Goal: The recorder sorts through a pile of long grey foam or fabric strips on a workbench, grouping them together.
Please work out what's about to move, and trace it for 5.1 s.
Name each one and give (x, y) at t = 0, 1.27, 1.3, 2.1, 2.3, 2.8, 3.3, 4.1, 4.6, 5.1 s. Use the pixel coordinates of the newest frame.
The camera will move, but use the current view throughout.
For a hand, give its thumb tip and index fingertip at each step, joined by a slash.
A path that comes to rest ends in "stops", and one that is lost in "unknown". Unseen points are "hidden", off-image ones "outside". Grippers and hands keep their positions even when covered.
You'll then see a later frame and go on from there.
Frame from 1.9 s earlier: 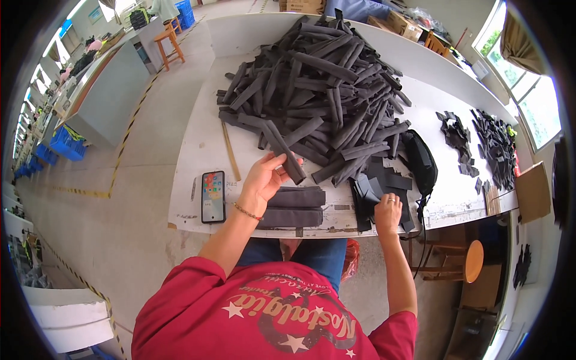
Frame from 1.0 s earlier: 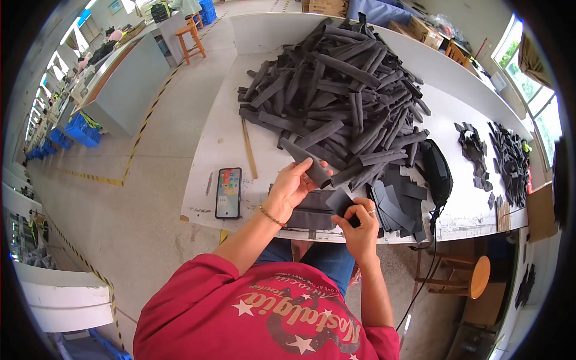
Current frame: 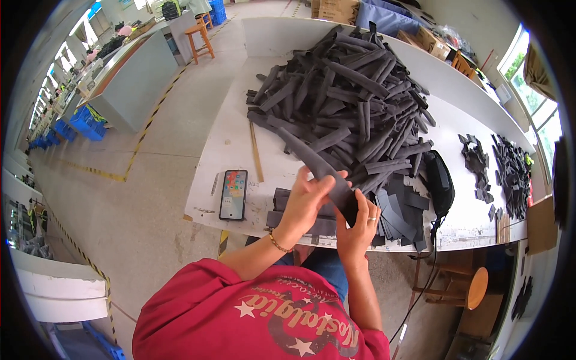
grey fabric sleeve: (317, 167) (301, 171) (302, 171) (292, 176) (298, 178) (303, 205) (297, 224) (310, 224) stops
grey fabric sleeve: (329, 139) (329, 139) (329, 139) (329, 139) (329, 139) (329, 139) (329, 139) (330, 135) (299, 146) (319, 172)
left hand: (331, 177)/(331, 169) (326, 172)/(341, 172) (326, 174)/(342, 176) (313, 172)/(335, 169) (317, 178)/(340, 176) (283, 180)/(294, 178) (282, 217)/(275, 214) (313, 142)/(309, 138) (295, 145)/(296, 152) (320, 171)/(324, 170)
right hand: (340, 211)/(354, 193) (338, 213)/(345, 212) (338, 213)/(344, 212) (339, 205)/(342, 211) (345, 202)/(344, 205) (344, 212)/(346, 214) (332, 220)/(336, 222) (390, 225)/(393, 218) (385, 232)/(389, 224) (380, 229)/(388, 225)

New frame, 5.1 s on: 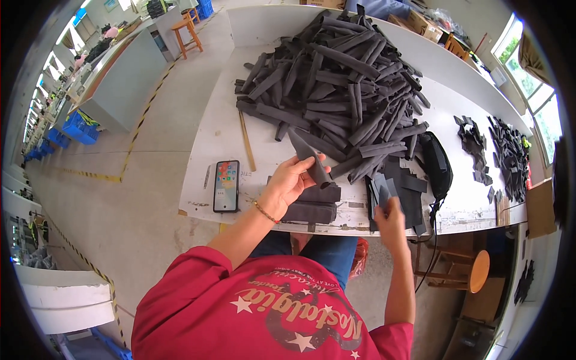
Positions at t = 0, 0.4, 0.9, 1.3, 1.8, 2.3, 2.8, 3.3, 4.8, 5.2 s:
grey fabric sleeve: (310, 157) (309, 156) (311, 160) (307, 158) (297, 169) (305, 179) (284, 164) (289, 166) (299, 175) (299, 183)
flat black insert strip: (383, 194) (350, 205) (341, 193) (340, 203) (330, 208) hidden hidden hidden hidden hidden
left hand: (311, 157)/(316, 155) (314, 156)/(315, 148) (317, 163)/(321, 155) (326, 173)/(324, 155) (320, 168)/(331, 168) (306, 161)/(319, 160) (310, 171)/(326, 171) (296, 158)/(316, 154) (285, 154)/(302, 148) (273, 166)/(277, 164)
right hand: (377, 212)/(385, 209) (341, 218)/(355, 208) (347, 205)/(352, 194) (330, 203)/(348, 186) (323, 210)/(331, 198) (329, 210)/(332, 205) (317, 202)/(321, 199) (328, 206)/(335, 203) (343, 191)/(345, 191) (344, 184)/(343, 188)

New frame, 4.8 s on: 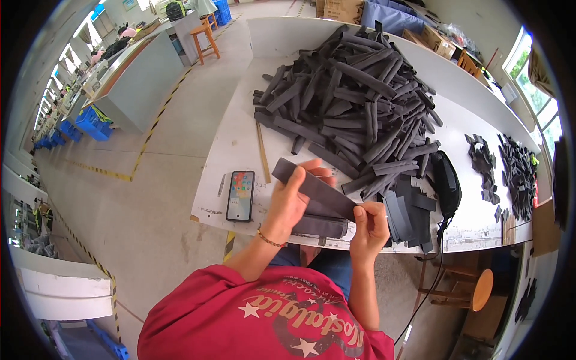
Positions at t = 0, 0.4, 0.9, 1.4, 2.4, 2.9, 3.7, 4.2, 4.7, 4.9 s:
grey fabric sleeve: (316, 190) (314, 198) (319, 208) stops
grey fabric sleeve: (300, 130) (300, 130) (300, 130) (302, 131) (307, 148) (316, 163) (319, 168) (302, 170) (306, 175) (306, 176)
flat black insert strip: hidden hidden hidden (392, 206) (359, 212) (350, 213) (354, 205) (337, 221) hidden hidden
left hand: (303, 169)/(319, 164) (290, 180)/(293, 177) (289, 175)/(286, 174) (301, 126)/(297, 136) (303, 149)/(311, 146) (316, 162)/(321, 161) (332, 182)/(326, 168) (331, 177)/(343, 186) (332, 184)/(347, 188) (335, 189)/(349, 193)
right hand: (357, 207)/(358, 208) (357, 201)/(356, 204) (354, 206)/(359, 203) (392, 215)/(400, 212) (352, 219)/(367, 212) (342, 222)/(355, 205) (349, 209)/(360, 195) (330, 217)/(340, 207) (334, 222)/(342, 214) (335, 220)/(342, 214)

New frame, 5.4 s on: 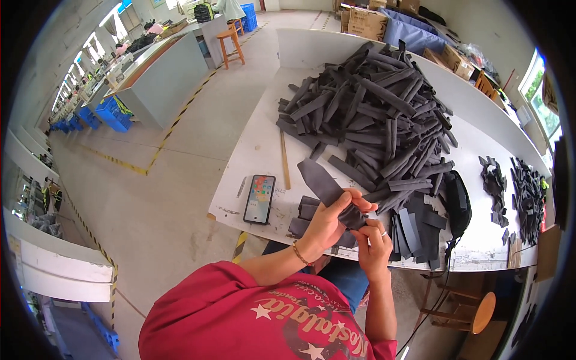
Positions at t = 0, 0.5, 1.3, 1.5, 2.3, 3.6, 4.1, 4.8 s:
grey fabric sleeve: (330, 192) (328, 193) (331, 200) (333, 210) (329, 233) stops
grey fabric sleeve: (352, 172) (352, 172) (352, 172) (352, 172) (352, 172) (335, 155) (344, 178) (348, 179)
flat black insert strip: hidden hidden hidden hidden (407, 223) (386, 220) (366, 223) (381, 219)
left hand: (345, 192)/(359, 196) (346, 199)/(360, 202) (320, 178)/(335, 178) (309, 182)/(319, 183) (307, 168)/(304, 167) (334, 148)/(337, 155) (348, 179)/(348, 176) (357, 190)/(355, 177)
right hand: (355, 231)/(362, 231) (351, 230)/(358, 229) (365, 219)/(365, 219) (367, 222)/(368, 223) (398, 232)/(404, 228) (379, 228)/(391, 226) (364, 231)/(373, 215) (377, 223)/(382, 211)

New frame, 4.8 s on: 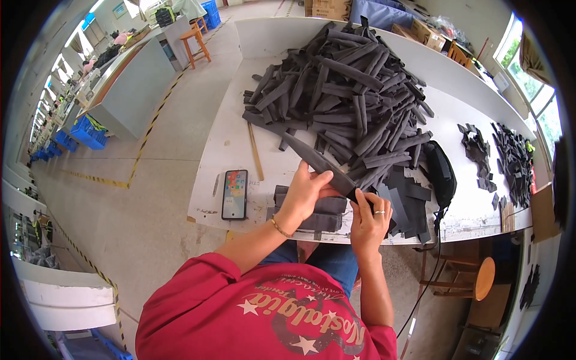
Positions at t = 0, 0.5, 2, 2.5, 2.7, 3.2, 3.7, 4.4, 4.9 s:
grey fabric sleeve: (318, 163) (299, 161) (295, 174) (292, 174) (291, 174) (282, 167) (305, 186) (312, 176) (320, 184)
flat black insert strip: (359, 199) (335, 204) hidden hidden hidden hidden hidden hidden hidden
left hand: (330, 172)/(326, 160) (333, 170)/(338, 176) (308, 171)/(323, 178) (312, 177)/(326, 188) (312, 178)/(327, 185) (292, 160)/(315, 155) (276, 165)/(281, 161) (300, 169)/(305, 175) (301, 175)/(305, 174)
right hand: (355, 204)/(358, 191) (329, 204)/(341, 193) (329, 210)/(334, 208) (323, 209)/(327, 207) (322, 207)/(326, 204) (340, 202)/(339, 199) (333, 204)/(340, 202) (329, 209)/(328, 204) (356, 197)/(356, 197)

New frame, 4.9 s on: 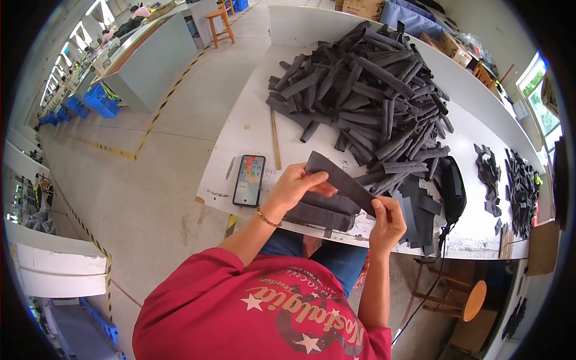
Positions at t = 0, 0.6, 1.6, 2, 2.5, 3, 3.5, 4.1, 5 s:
grey fabric sleeve: (342, 183) (336, 181) (341, 202) stops
grey fabric sleeve: (371, 178) (371, 178) (371, 178) (371, 178) (375, 173) (369, 146) (343, 152) (348, 164) (334, 161)
flat black insert strip: hidden hidden (397, 208) (397, 208) (391, 206) (395, 206) (368, 196) (376, 195) (362, 210)
left hand: (325, 171)/(328, 170) (305, 160)/(305, 176) (324, 136)/(321, 137) (406, 166)/(402, 162) (393, 169)/(391, 167) (369, 153)/(364, 151) (355, 156)/(356, 156) (362, 170)/(363, 166) (361, 170)/(370, 173)
right hand: (376, 201)/(375, 201) (371, 188)/(372, 191) (396, 216)/(401, 214) (397, 216)/(406, 212) (391, 218)/(391, 218) (388, 213)/(400, 211) (370, 211)/(379, 197) (382, 208)/(386, 196) (357, 211)/(365, 206)

